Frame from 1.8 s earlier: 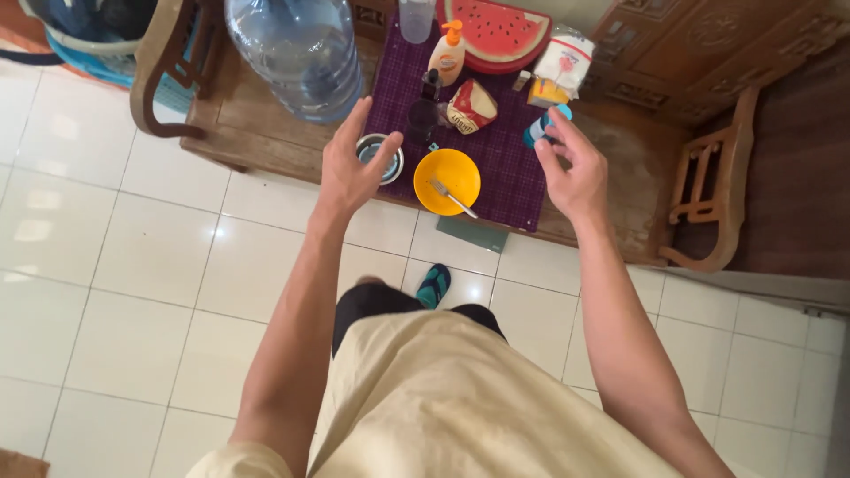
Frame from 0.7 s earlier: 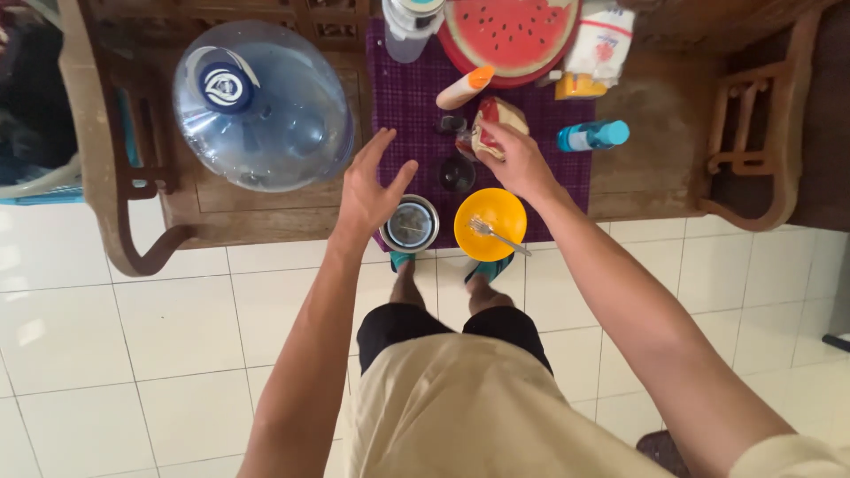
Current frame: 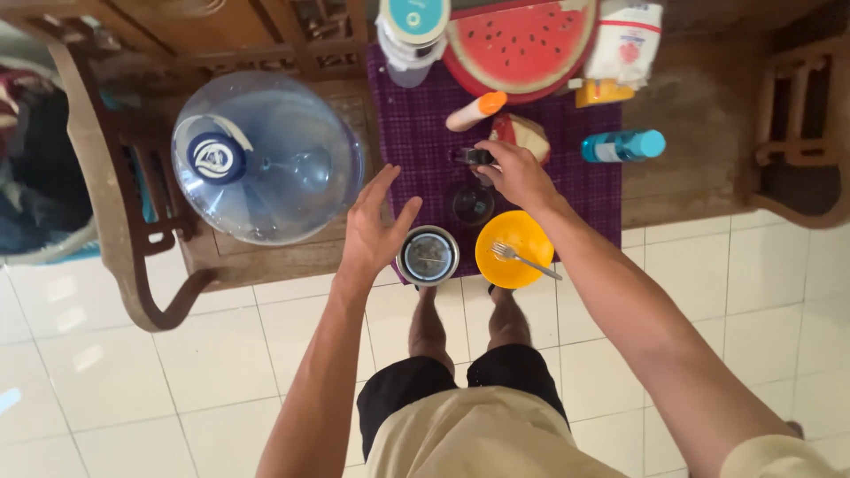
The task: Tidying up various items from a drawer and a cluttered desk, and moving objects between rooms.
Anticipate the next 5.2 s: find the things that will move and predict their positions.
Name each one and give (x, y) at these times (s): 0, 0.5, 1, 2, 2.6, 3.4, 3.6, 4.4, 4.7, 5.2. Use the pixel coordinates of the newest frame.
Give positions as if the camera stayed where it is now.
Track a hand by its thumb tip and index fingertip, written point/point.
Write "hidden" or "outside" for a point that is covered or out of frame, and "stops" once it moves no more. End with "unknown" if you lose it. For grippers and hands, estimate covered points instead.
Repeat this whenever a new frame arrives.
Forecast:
small dark spray bottle: (471, 157) (604, 187) (619, 182) (617, 175) stops
lotion bottle with orange pump: (474, 112) (474, 112) (474, 112) (474, 112) (474, 112) (474, 112) (469, 116) (484, 123) (561, 144) (670, 234)
left hand: (416, 200)/(393, 167) (578, 199)/(572, 157) (612, 208)/(610, 171) (615, 202)/(611, 158) (485, 239)/(454, 199) (387, 235)/(348, 200) (378, 224)/(340, 192) (392, 221)/(354, 182) (473, 225)/(442, 175) (663, 281)/(639, 222)
right hand: (477, 170)/(477, 144) (635, 205)/(643, 179) (651, 193)/(653, 171) (750, 205)/(762, 163) (627, 209)/(645, 146) (469, 160)/(450, 121) (478, 137)/(464, 102) (512, 129)/(509, 111) (655, 171)/(665, 153) (804, 291)/(812, 275)

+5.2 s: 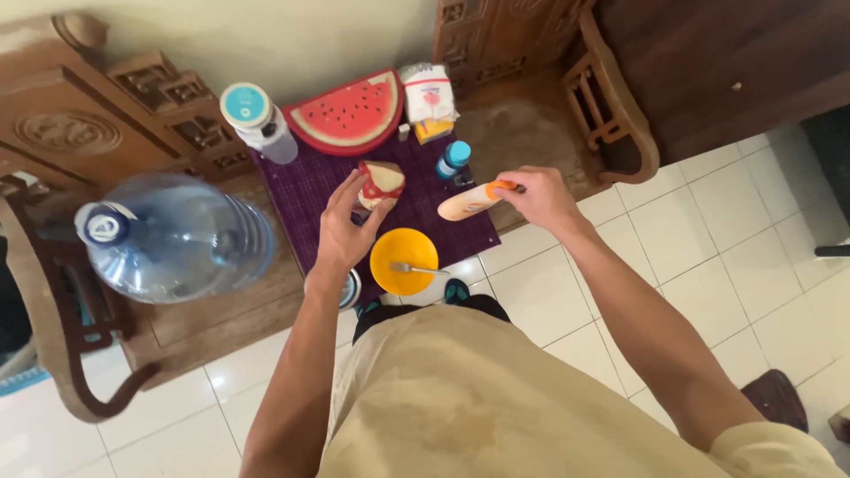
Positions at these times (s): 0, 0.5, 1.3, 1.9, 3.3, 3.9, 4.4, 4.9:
steel bowl with blue ashtray: (347, 288) (347, 288) (347, 288) (347, 288) (326, 285) (303, 193) stops
left hand: (388, 204)/(366, 175) (449, 230)/(422, 208) (435, 280)/(405, 263) (347, 276)/(322, 258) (280, 288)/(280, 271) (263, 203)/(248, 186) (284, 201)/(266, 186) (290, 233)/(279, 219)
right hand: (495, 191)/(496, 181) (510, 197)/(507, 186) (501, 202)/(495, 186) (442, 225)/(436, 202) (329, 270)/(323, 256) (304, 179)/(298, 166) (315, 182)/(307, 165) (336, 254)/(309, 218)

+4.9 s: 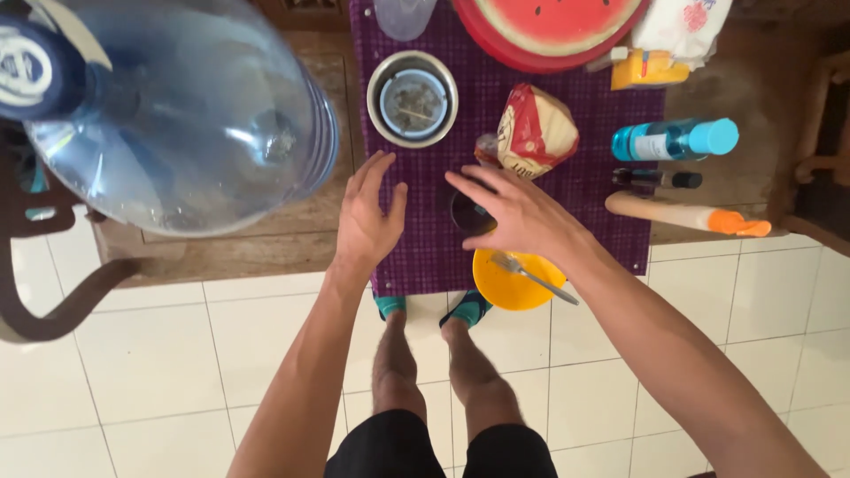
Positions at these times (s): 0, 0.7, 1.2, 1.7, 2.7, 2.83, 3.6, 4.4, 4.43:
dark plastic cup: (471, 212) (404, 170) (411, 172) stops
small light blue bread clip: (484, 206) (484, 206) (484, 206) (484, 206) (496, 207) (493, 213) (545, 201) (544, 180) (544, 180)
yellow bowl with fork: (518, 272) (518, 272) (518, 272) (526, 260) (552, 252) stops
left hand: (399, 186)/(389, 155) (363, 226)/(352, 193) (399, 232)/(393, 222) (481, 260)/(478, 243) (488, 225)/(495, 209) (491, 224)/(496, 215) (537, 211)/(540, 200) (544, 186)/(549, 184) (544, 188)/(550, 187)
right hand: (466, 254)/(448, 178) (394, 212)/(383, 142) (461, 204)/(473, 145) (567, 235)/(572, 217) (611, 247)/(616, 230) (613, 249)/(621, 227) (554, 217)/(556, 197) (566, 185)/(557, 170) (567, 184)/(558, 169)

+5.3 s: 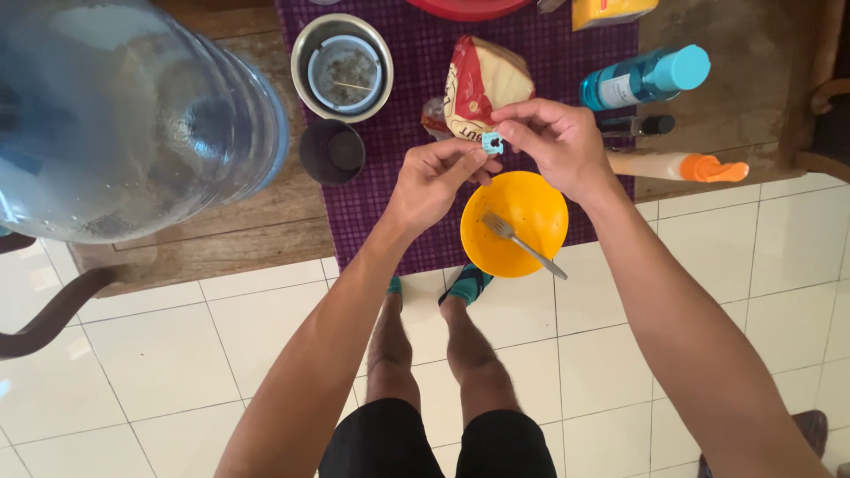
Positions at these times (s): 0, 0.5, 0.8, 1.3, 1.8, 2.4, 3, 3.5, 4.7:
small light blue bread clip: (493, 142) (496, 92) (488, 87) (491, 80) (493, 79) (483, 73) (481, 80) (479, 89) (493, 84)
left hand: (478, 154)/(491, 153) (433, 127)/(433, 99) (432, 123)/(431, 114) (440, 124)/(441, 108) (446, 125)/(444, 104) (446, 130)/(445, 107) (447, 134)/(446, 110) (447, 139)/(446, 116) (491, 210)/(489, 182)
right hand: (503, 127)/(496, 117) (505, 80)/(505, 70) (498, 73)/(498, 65) (501, 66)/(501, 57) (502, 66)/(500, 57) (492, 68)/(489, 53) (484, 97)/(478, 70) (467, 104)/(471, 74) (566, 234)/(579, 207)

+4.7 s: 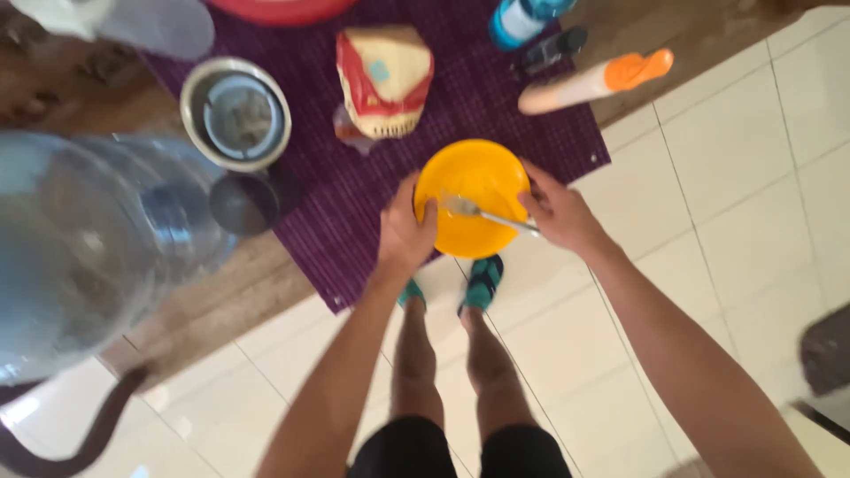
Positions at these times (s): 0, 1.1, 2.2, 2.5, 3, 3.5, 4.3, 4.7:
yellow bowl with fork: (473, 198) outside hidden hidden outside outside outside outside
left hand: (431, 197)/(419, 170) outside unknown
right hand: (523, 192)/(528, 158) outside unknown

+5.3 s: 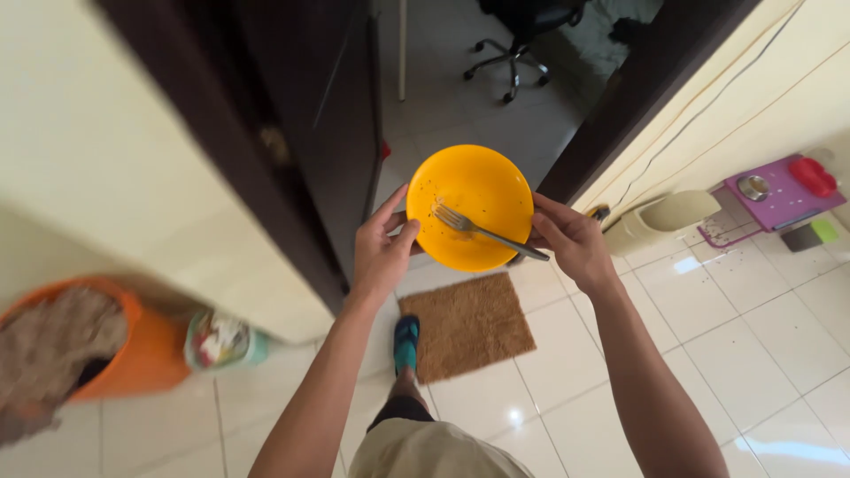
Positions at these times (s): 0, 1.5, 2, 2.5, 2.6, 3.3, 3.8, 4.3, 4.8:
yellow bowl with fork: (470, 208) outside outside outside outside outside outside outside outside
left hand: (418, 220)/(405, 183) outside outside outside outside outside outside outside outside
right hand: (540, 212)/(532, 192) outside unknown

